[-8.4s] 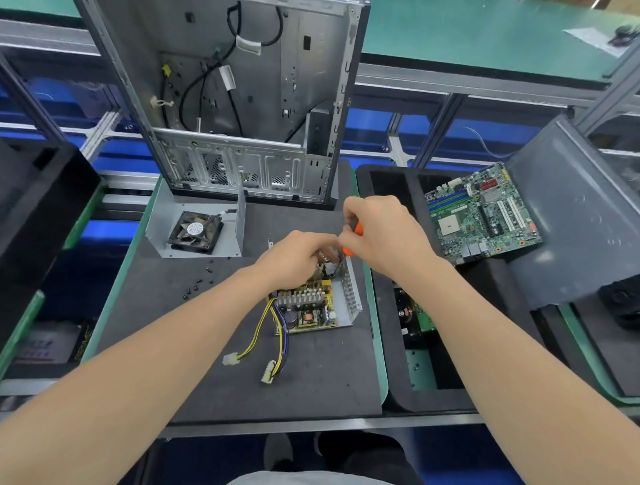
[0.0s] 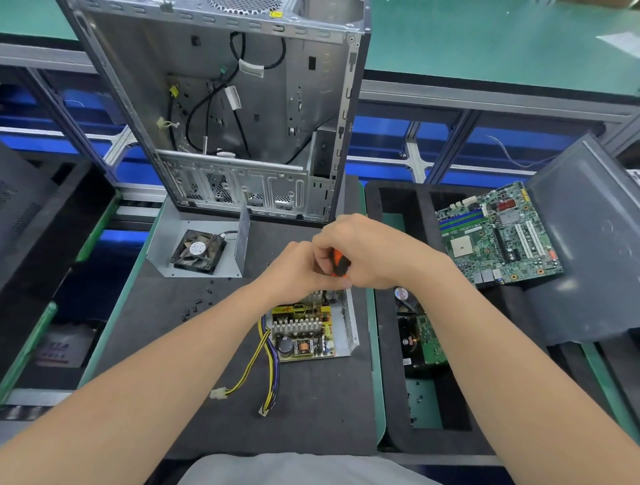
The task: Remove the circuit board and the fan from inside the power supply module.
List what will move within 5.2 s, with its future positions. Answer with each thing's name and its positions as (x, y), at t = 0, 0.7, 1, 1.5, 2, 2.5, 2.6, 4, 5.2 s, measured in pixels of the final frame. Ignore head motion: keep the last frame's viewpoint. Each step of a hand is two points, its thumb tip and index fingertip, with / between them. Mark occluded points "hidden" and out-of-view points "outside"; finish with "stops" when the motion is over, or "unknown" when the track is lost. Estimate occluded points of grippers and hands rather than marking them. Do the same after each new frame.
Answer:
orange and black screwdriver: (339, 264) (344, 261) (337, 243) (339, 260) (341, 262) (343, 263) (343, 265) hidden (336, 251)
left hand: (330, 277)/(335, 277) (350, 281)/(343, 277) (349, 275)/(337, 265) (346, 278)/(338, 276) (332, 287)/(339, 265) (325, 288)/(335, 285) (326, 288)/(336, 283) (342, 277)/(338, 268) (354, 275)/(343, 263)
right hand: (342, 273)/(330, 269) (348, 269)/(340, 268) (319, 234)/(340, 229) (338, 271)/(329, 266) (333, 254)/(334, 245) (333, 253)/(337, 247) (332, 255)/(338, 248) (317, 250)/(335, 241) (324, 245)/(329, 245)

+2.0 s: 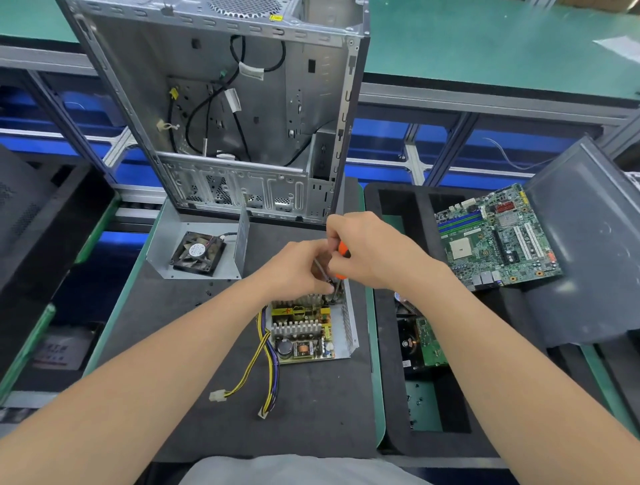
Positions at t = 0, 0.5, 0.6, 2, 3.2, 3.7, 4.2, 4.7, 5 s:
left hand: (331, 289)/(338, 267) (325, 290)/(334, 287) (325, 290)/(335, 284) (342, 279)/(337, 270) (354, 277)/(343, 264) (343, 281)/(336, 278) (353, 276)/(344, 261) (337, 280)/(327, 278) (332, 264)/(335, 263)
right hand: (332, 256)/(334, 247) (333, 255)/(337, 248) (332, 257)/(338, 249) (316, 252)/(335, 242) (324, 247)/(329, 247) (334, 273)/(331, 267) (327, 251)/(327, 248) (326, 272)/(327, 263) (322, 243)/(330, 241)

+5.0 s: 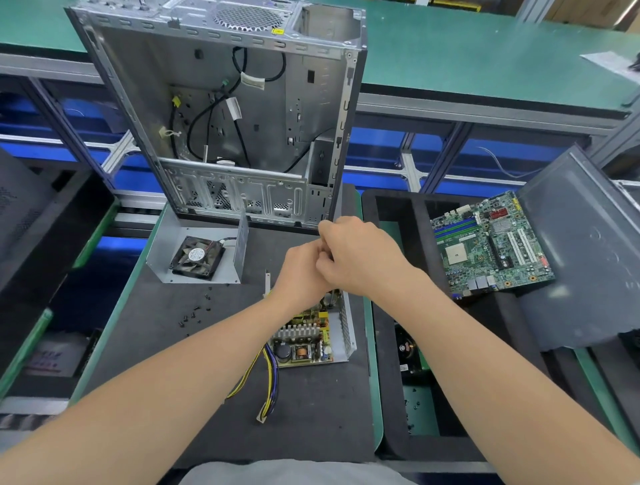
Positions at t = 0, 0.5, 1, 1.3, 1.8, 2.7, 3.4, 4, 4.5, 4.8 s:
orange and black screwdriver: (332, 265) (328, 261) (332, 251) (332, 256) (333, 264) (342, 263) (341, 259) (339, 259) (316, 254) (307, 250)
left hand: (330, 268)/(333, 267) (348, 284)/(342, 276) (340, 276)/(335, 275) (351, 278)/(338, 270) (340, 287)/(336, 278) (329, 296)/(332, 299) (329, 294)/(329, 282) (314, 276)/(310, 282) (224, 297)/(227, 294) (219, 314)/(218, 315)
right hand: (321, 247)/(328, 245) (332, 269)/(322, 263) (321, 245)/(333, 246) (327, 255)/(326, 253) (321, 272)/(320, 263) (339, 254)/(343, 251) (333, 255)/(341, 252) (333, 253)/(338, 250) (313, 253)/(312, 240) (302, 259)/(301, 243)

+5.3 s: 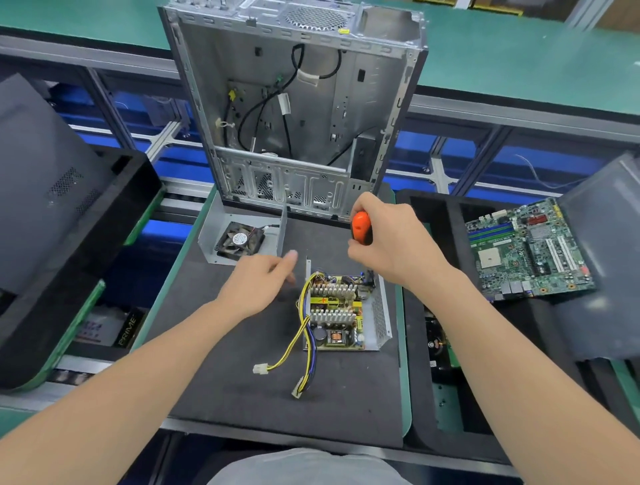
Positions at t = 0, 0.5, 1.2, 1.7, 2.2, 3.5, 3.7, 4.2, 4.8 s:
orange and black screwdriver: (361, 232) (354, 228) (290, 267) (294, 266) (293, 269) (278, 297) (269, 310) (261, 332) (250, 331)
power supply circuit board with yellow wires: (336, 311) (336, 312) (334, 312) (334, 313) (336, 310) (336, 352) (329, 367) (319, 393) (305, 390)
grey metal power supply base tray: (368, 314) (369, 318) (326, 324) stops
left hand: (296, 252)/(290, 288) (310, 280)/(306, 276) (309, 266)/(302, 271) (315, 299)/(297, 285) (318, 297)/(291, 286) (296, 315)/(300, 327) (289, 330)/(293, 343) (282, 356)/(284, 369) (263, 349)/(266, 364)
right hand: (350, 242)/(355, 223) (352, 234)/(368, 223) (342, 316)/(333, 265) (335, 325)/(338, 288) (338, 316)/(332, 271) (336, 367)/(337, 313) (329, 386)/(333, 329) (312, 416)/(322, 349) (297, 420)/(307, 356)

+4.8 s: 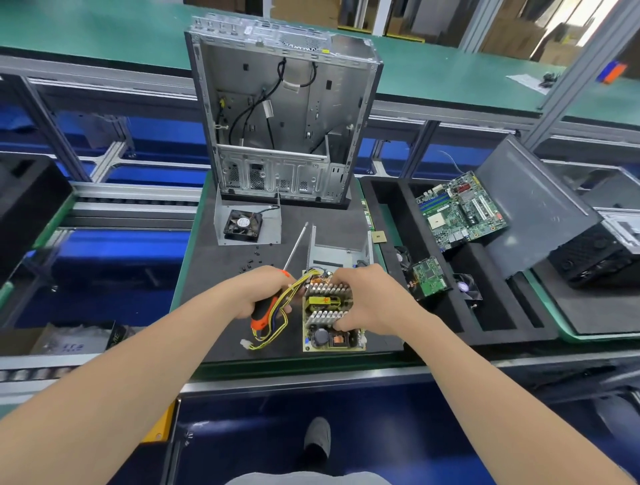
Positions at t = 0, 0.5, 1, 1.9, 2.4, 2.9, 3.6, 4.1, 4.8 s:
orange and black screwdriver: (281, 277) (276, 265) (264, 242) (271, 213) (240, 224) (239, 260) (244, 268) (246, 288) (245, 284)
power supply circuit board with yellow wires: (331, 312) (330, 264) (319, 234) (315, 213) (313, 217) (325, 214) (326, 214) (324, 221) (344, 198)
left hand: (293, 290)/(298, 299) (290, 283)/(292, 284) (279, 269)/(284, 254) (278, 227)/(282, 227) (253, 224)/(253, 228) (254, 269)/(247, 272) (252, 272)/(247, 274) (251, 272)/(248, 267) (290, 172)/(280, 182)
right hand: (335, 322)/(332, 282) (331, 270)/(337, 230) (317, 239)/(325, 206) (313, 216)/(330, 202) (314, 218)/(326, 200) (324, 215)/(337, 196) (324, 213)/(340, 195) (321, 221)/(334, 192) (343, 203)/(345, 175)

